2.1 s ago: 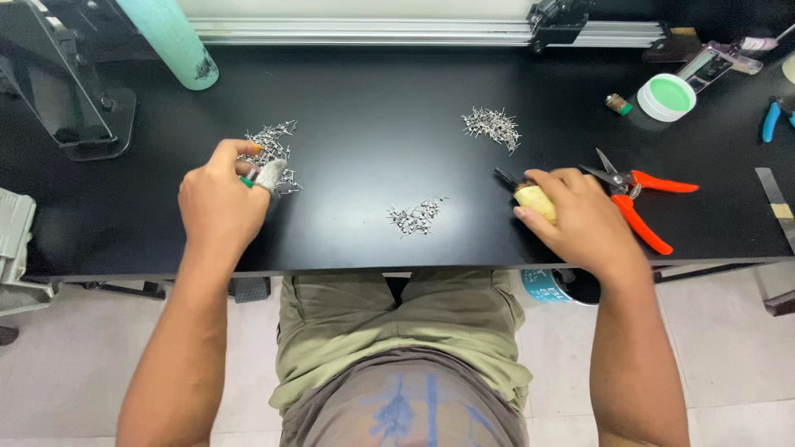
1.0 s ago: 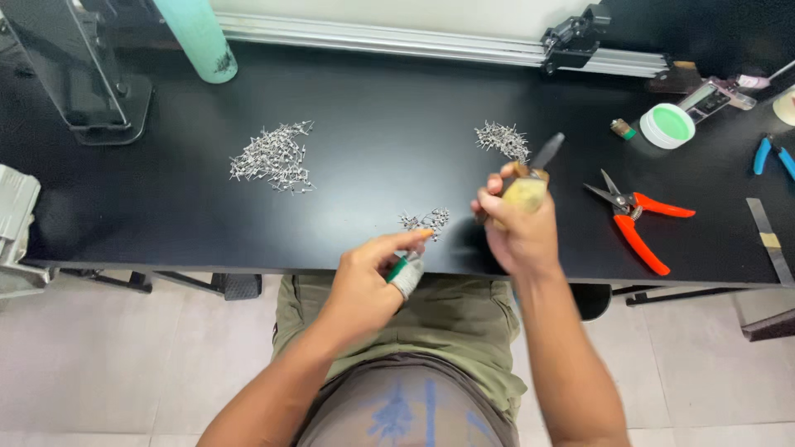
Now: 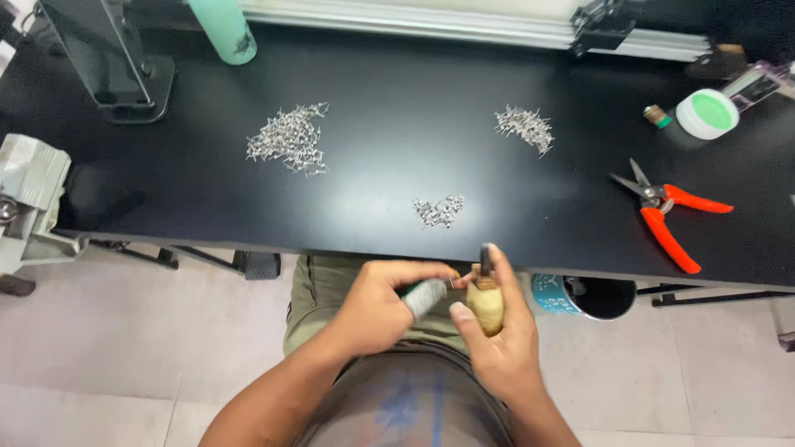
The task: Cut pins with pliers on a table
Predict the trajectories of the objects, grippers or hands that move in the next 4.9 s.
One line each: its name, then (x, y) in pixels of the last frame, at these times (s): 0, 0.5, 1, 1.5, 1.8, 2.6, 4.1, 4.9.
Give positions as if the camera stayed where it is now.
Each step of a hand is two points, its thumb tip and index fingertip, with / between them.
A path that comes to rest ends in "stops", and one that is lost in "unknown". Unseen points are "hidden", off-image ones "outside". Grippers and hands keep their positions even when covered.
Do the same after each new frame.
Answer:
knife with pale wooden handle: (484, 293) (457, 315) stops
small metal pin: (452, 282) (431, 265) (434, 262) (431, 265) (430, 267) (437, 269) (435, 270) (428, 266)
left hand: (443, 290)/(459, 282) (427, 280)/(436, 265) (389, 285)/(429, 255) (394, 269)/(427, 258) (398, 286)/(431, 265) (408, 291)/(438, 268) (430, 263)/(431, 267) (423, 279)/(433, 268)
right hand: (459, 305)/(490, 248) (440, 326)/(444, 283) (441, 325)/(446, 282) (441, 327)/(445, 282) (443, 323)/(446, 281) (446, 328)/(449, 287) (456, 326)/(461, 281) (444, 330)/(447, 289)

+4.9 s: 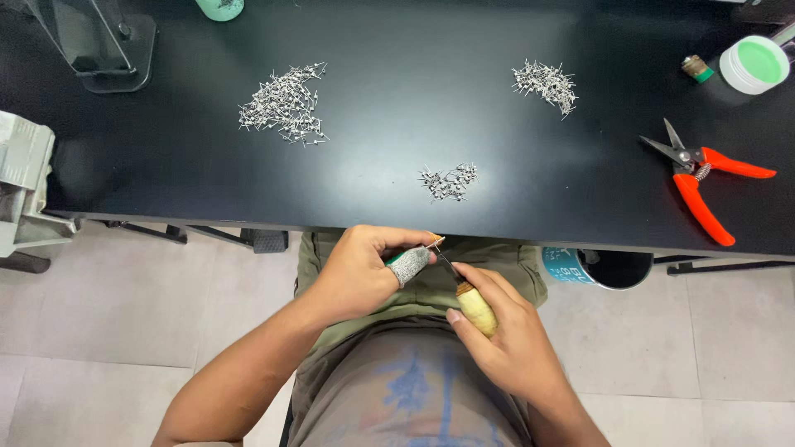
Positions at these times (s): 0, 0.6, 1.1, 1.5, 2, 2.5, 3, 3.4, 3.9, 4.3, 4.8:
knife with pale wooden handle: (470, 298) (470, 300) (480, 299) (475, 298) (484, 298) (473, 288) (513, 301) (494, 344) (512, 292) (518, 161) (545, 156)
small metal pin: (435, 245) (444, 251) (447, 247) (445, 245) (447, 243) (438, 277) (425, 322) (411, 372) hidden hidden hidden
left hand: (429, 258)/(440, 246) (437, 265)/(450, 256) (417, 260)/(437, 252) (405, 282)/(438, 262) (413, 268)/(439, 257) (439, 250)/(437, 242) (425, 333)/(430, 317) (397, 369)/(389, 374) (401, 342)/(385, 338) (292, 130)/(279, 110) (330, 158)/(322, 123)
right hand: (452, 312)/(455, 268) (454, 315)/(458, 270) (463, 312)/(463, 265) (457, 313)/(460, 269) (469, 311)/(466, 262) (466, 299)/(463, 255) (521, 316)/(501, 291) (494, 345)/(464, 336) (506, 305)/(474, 293) (495, 179)/(501, 146) (512, 177)/(520, 146)

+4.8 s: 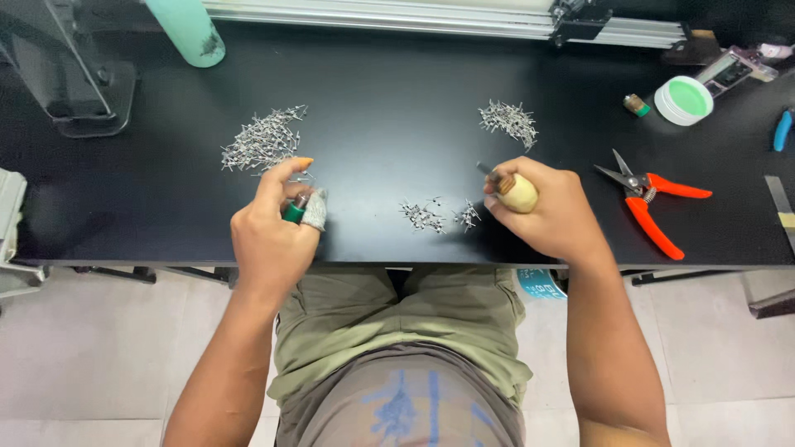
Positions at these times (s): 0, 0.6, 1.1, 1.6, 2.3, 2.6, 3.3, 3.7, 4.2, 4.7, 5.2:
knife with pale wooden handle: (512, 189) (475, 178) (535, 242) (504, 287) (455, 320) (455, 322) (454, 326) (452, 323) (453, 326) (510, 298) (476, 189)
small metal pin: hidden hidden hidden hidden (425, 273) (427, 273) (426, 276) (427, 274) (427, 276) (415, 263) (308, 178)
left hand: (314, 198)/(306, 167) (402, 256)/(400, 228) (432, 278)/(454, 270) (430, 295)/(459, 289) (421, 287)/(430, 269) (412, 291)/(427, 270) (411, 288)/(425, 275) (416, 287)/(428, 275) (400, 293)/(427, 277) (393, 277)/(413, 265) (292, 200)/(295, 161)
right hand: (484, 209)/(489, 181) (456, 196)/(460, 173) (483, 247)/(504, 224) (456, 290)/(472, 270) (437, 331)/(439, 288) (440, 334)/(442, 289) (440, 336)/(441, 292) (438, 332)/(440, 291) (437, 340)/(437, 295) (487, 308)/(496, 262) (467, 207)/(463, 185)

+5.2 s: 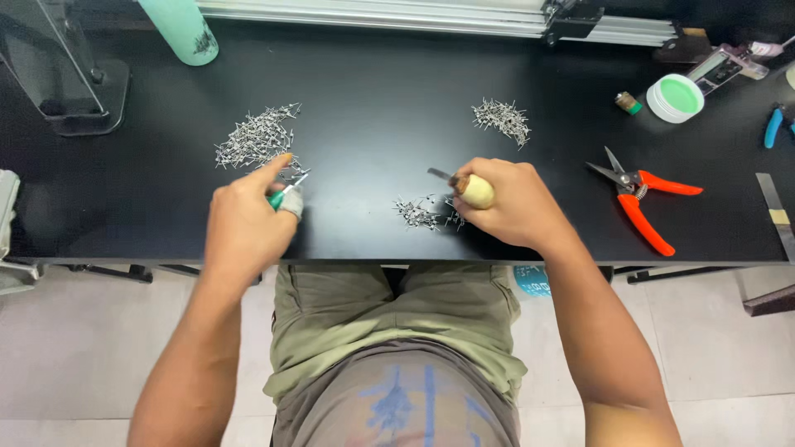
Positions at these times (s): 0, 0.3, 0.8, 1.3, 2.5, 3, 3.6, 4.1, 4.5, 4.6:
knife with pale wooden handle: (468, 189) (456, 179) (517, 265) (474, 290) (443, 314) (445, 314) (453, 319) stops
small metal pin: hidden hidden hidden (435, 275) (415, 265) (418, 269) (427, 270) (425, 271) (426, 277) (426, 278)
left hand: (286, 200)/(288, 160) (340, 231)/(349, 198) (432, 287)/(449, 279) (417, 293)/(433, 268) (396, 279)/(414, 265) (413, 280)/(422, 274) (403, 288)/(427, 272) (398, 292)/(424, 269) (418, 288)/(429, 280) (416, 291)/(431, 283)
right hand: (459, 206)/(456, 184) (451, 200)/(445, 174) (466, 274)/(487, 247) (444, 312)/(470, 250) (432, 322)/(434, 281) (431, 319)/(433, 281) (441, 328)/(443, 287) (438, 335)/(437, 292) stops

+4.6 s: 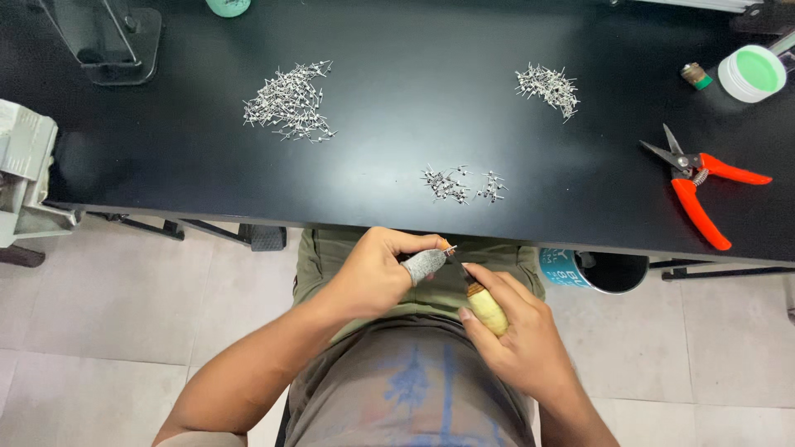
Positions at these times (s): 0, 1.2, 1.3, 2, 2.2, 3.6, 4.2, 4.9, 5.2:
knife with pale wooden handle: (479, 298) (478, 297) (477, 297) (471, 288) (493, 301) (569, 174) (470, 157) (584, 187) (539, 242)
left hand: (439, 262)/(455, 255) (407, 275)/(440, 249) (434, 263)/(432, 238) (420, 263)/(428, 251) (391, 331)/(402, 306) (310, 130)/(294, 116) (364, 175)/(361, 136) (453, 236)/(471, 220) (460, 258)/(478, 249)
right hand: (464, 311)/(465, 268) (460, 309)/(459, 265) (460, 309)/(459, 267) (473, 302)/(466, 258) (498, 314)/(480, 290) (535, 190)/(556, 153) (470, 178)/(465, 156) (542, 191)/(570, 159) (481, 255)/(509, 229)

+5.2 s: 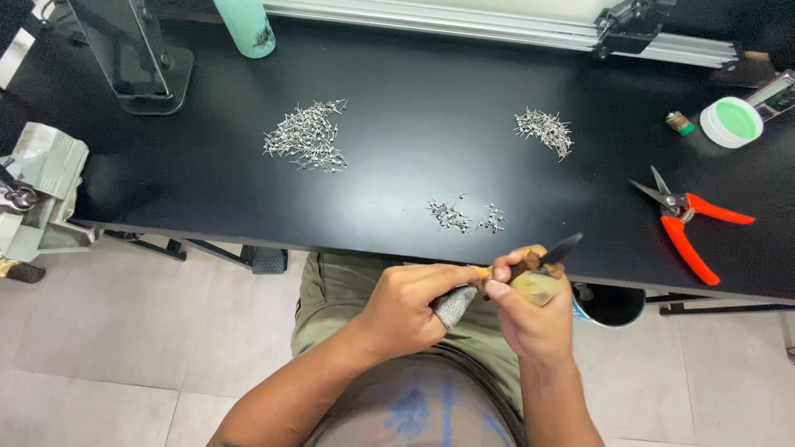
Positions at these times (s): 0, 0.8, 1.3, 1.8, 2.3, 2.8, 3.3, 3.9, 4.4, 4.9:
knife with pale wooden handle: (542, 273) (506, 292) (477, 314) (476, 311) (476, 318) (474, 319) (473, 320) (475, 325) (478, 321) (484, 317)
small metal pin: hidden (466, 267) (452, 262) (457, 259) (451, 270) (450, 269) (449, 275) (450, 274) (449, 270) (450, 263)
left hand: (469, 285)/(487, 278) (459, 274)/(472, 265) (446, 277)/(455, 262) (411, 284)/(451, 252) (422, 287)/(449, 269) (421, 290)/(451, 270) (418, 294)/(448, 272) (413, 292)/(448, 271) (434, 283)/(452, 268) (431, 274)/(442, 259)
right hand: (487, 284)/(513, 260) (474, 309)/(511, 247) (459, 323)/(464, 281) (461, 321)/(468, 279) (463, 327)/(469, 285) (458, 330)/(464, 288) (457, 332)/(460, 292) (459, 334)/(463, 293) (462, 331)/(464, 292) (466, 327)/(466, 289)

